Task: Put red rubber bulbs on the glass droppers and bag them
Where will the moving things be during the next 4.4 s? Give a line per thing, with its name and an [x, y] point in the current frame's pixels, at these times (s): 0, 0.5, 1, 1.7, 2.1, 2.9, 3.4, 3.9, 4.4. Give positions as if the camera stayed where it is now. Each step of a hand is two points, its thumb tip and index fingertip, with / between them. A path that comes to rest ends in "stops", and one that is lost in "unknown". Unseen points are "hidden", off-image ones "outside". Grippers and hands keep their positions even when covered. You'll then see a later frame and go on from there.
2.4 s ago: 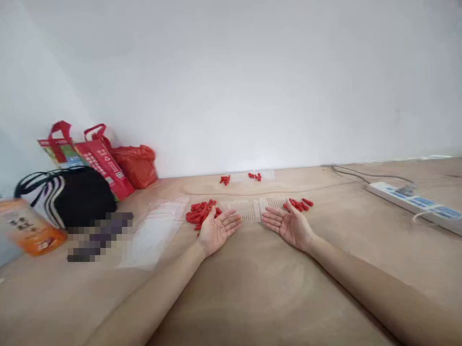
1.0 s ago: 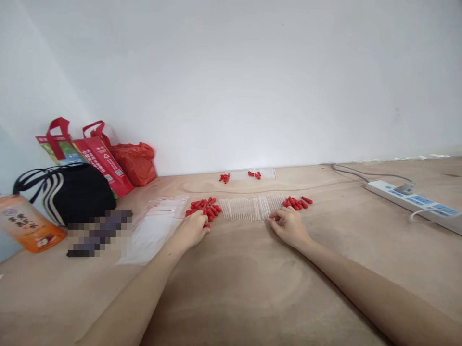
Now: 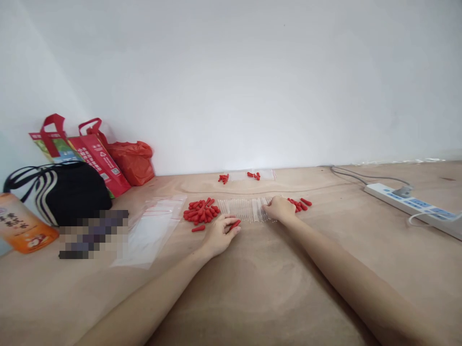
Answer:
red rubber bulb: [235, 224] [239, 213] [241, 221] [244, 224] [246, 225] [244, 231] stops
clear glass dropper tube: [266, 209] [265, 210] [259, 220] [256, 223] [255, 226] [256, 229] stops
left hand: [239, 229]/[240, 224] [243, 218]/[246, 213] [247, 224]/[248, 222] [248, 226]/[251, 224] [248, 227]/[252, 230] [251, 232]/[250, 234] [253, 234]/[250, 237] [254, 235]/[251, 238] [254, 234]/[252, 234]
right hand: [265, 207]/[269, 211] [266, 210]/[266, 210] [268, 223]/[262, 223] [264, 227]/[259, 226] [264, 228]/[255, 226] [264, 230]/[259, 233] [262, 232]/[260, 236] stops

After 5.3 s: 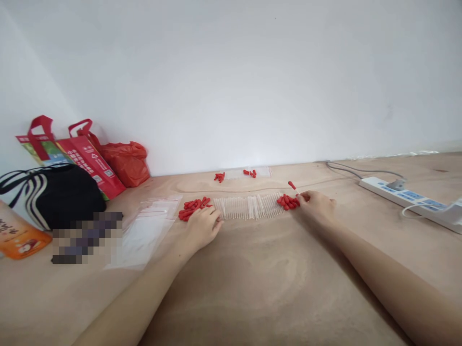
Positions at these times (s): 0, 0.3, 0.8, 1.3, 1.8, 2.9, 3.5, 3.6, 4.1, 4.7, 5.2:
red rubber bulb: [292, 185] [294, 194] stops
clear glass dropper tube: [301, 195] [304, 202] stops
red rubber bulb: [195, 228] [196, 227] [198, 225] [242, 225] [240, 231] [240, 219] [239, 220] [239, 220] [239, 226] [241, 229] [242, 231]
clear glass dropper tube: hidden hidden hidden hidden [256, 206] [255, 214] [255, 219] [254, 220] [253, 227] stops
left hand: [220, 222]/[218, 224] [195, 232]/[193, 228] [192, 228]/[194, 227] [241, 229]/[245, 223] [238, 236]/[243, 229] [244, 223]/[246, 222] [244, 224]/[247, 222] [244, 224]/[247, 222] [245, 227]/[247, 230] [247, 231]/[246, 235] [247, 232]/[248, 235]
right hand: [300, 197]/[299, 199] [300, 199]/[301, 201] [303, 197]/[303, 198] [264, 208]/[268, 211] [258, 208]/[262, 210] [268, 219]/[258, 217] [265, 222]/[259, 222] [264, 223]/[259, 223] [262, 228]/[257, 230] [262, 229]/[259, 233] [260, 230]/[258, 235]

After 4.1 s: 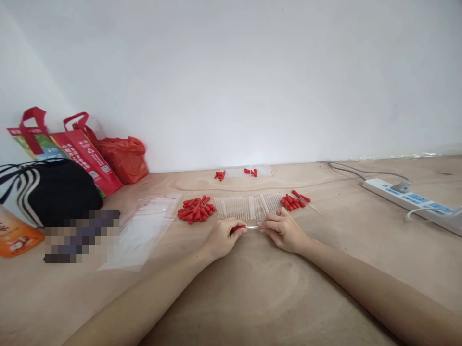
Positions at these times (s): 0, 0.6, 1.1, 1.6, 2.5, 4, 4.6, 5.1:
red rubber bulb: [240, 227] [242, 230] [243, 232] [291, 182] [295, 194] stops
clear glass dropper tube: [254, 228] [255, 231] [254, 231] [300, 195] [306, 203] stops
left hand: [245, 228]/[247, 231] [248, 232]/[247, 236] [248, 233]/[248, 236] [238, 226]/[240, 215] [239, 228]/[241, 225] [250, 201]/[245, 201] [236, 223]/[242, 222] [237, 223]/[244, 223]
right hand: [263, 229]/[258, 230] [263, 230]/[260, 234] [261, 231]/[259, 236] [300, 195]/[299, 197] [306, 199]/[307, 202] [263, 231]/[262, 229] [264, 225]/[256, 221] [263, 227]/[256, 226]

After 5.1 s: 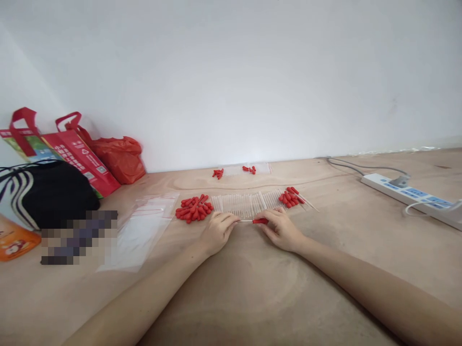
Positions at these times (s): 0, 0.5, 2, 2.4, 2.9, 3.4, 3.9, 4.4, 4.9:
red rubber bulb: [260, 221] [260, 224] [260, 224] [261, 227] [260, 230] [260, 225] [297, 177] [298, 190] [299, 191]
clear glass dropper tube: [245, 221] [249, 223] [249, 225] [249, 227] [250, 230] [248, 227] [287, 198] [299, 201] [309, 203]
left hand: [236, 222]/[242, 222] [244, 225]/[249, 223] [245, 227]/[246, 225] [244, 228]/[245, 229] [246, 232]/[247, 233] [246, 228]/[247, 230] [244, 227]/[243, 214] [244, 228]/[245, 225] [244, 228]/[244, 230]
right hand: [261, 225]/[255, 224] [257, 229]/[249, 224] [255, 229]/[253, 226] [257, 230]/[254, 228] [256, 233]/[253, 232] [254, 231]/[252, 227] [293, 181]/[291, 172] [298, 193]/[302, 183] [305, 204]/[302, 201]

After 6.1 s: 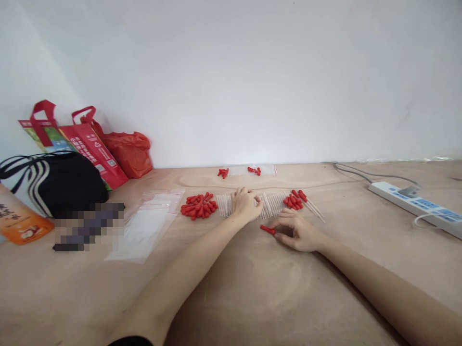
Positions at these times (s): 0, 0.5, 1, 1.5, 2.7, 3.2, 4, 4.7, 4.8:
red rubber bulb: [269, 230] [269, 225] [269, 225] [262, 222] [263, 228] [261, 229] [263, 231] [266, 231] [267, 229]
clear glass dropper tube: hidden hidden [265, 187] [249, 221] [254, 226] stops
left hand: [261, 203]/[259, 203] [271, 198]/[262, 195] [262, 192]/[260, 194] [241, 221]/[245, 222] [242, 226]/[252, 226] [242, 227]/[252, 227] [244, 229]/[254, 230] [247, 229]/[254, 230] [249, 230]/[254, 229]
right hand: [276, 238]/[269, 233] [266, 232]/[268, 228] [267, 228]/[271, 229] [265, 224]/[257, 222] [262, 231]/[257, 229] [261, 233]/[256, 232] [258, 233]/[257, 233] [259, 233]/[265, 235] [259, 233]/[263, 232]

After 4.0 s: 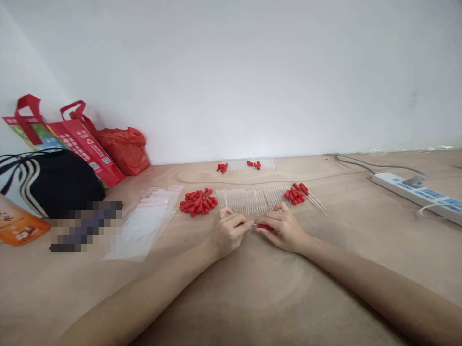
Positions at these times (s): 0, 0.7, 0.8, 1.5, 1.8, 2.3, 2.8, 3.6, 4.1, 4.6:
red rubber bulb: [264, 227] [267, 226] [268, 225] [307, 172] [306, 182] hidden hidden [303, 186] stops
clear glass dropper tube: [253, 226] [255, 225] [255, 226] [313, 196] [315, 202] hidden hidden [316, 201] stops
red rubber bulb: hidden hidden hidden hidden hidden hidden [296, 189] [275, 223] [272, 224] [264, 217]
left hand: [244, 225]/[255, 226] [248, 225]/[255, 226] [249, 226]/[255, 225] [249, 221]/[252, 214] [250, 223]/[251, 219] [249, 224]/[251, 223] [257, 205]/[248, 203] [258, 195]/[253, 193] [250, 220]/[254, 218] [248, 219]/[253, 218]
right hand: [259, 229]/[258, 229] [260, 228]/[266, 230] [260, 229]/[264, 228] [299, 175]/[302, 175] [299, 183]/[301, 182] [292, 190]/[295, 190] [294, 187]/[294, 192] [273, 223]/[276, 227] [270, 224]/[267, 224] [265, 219]/[260, 218]

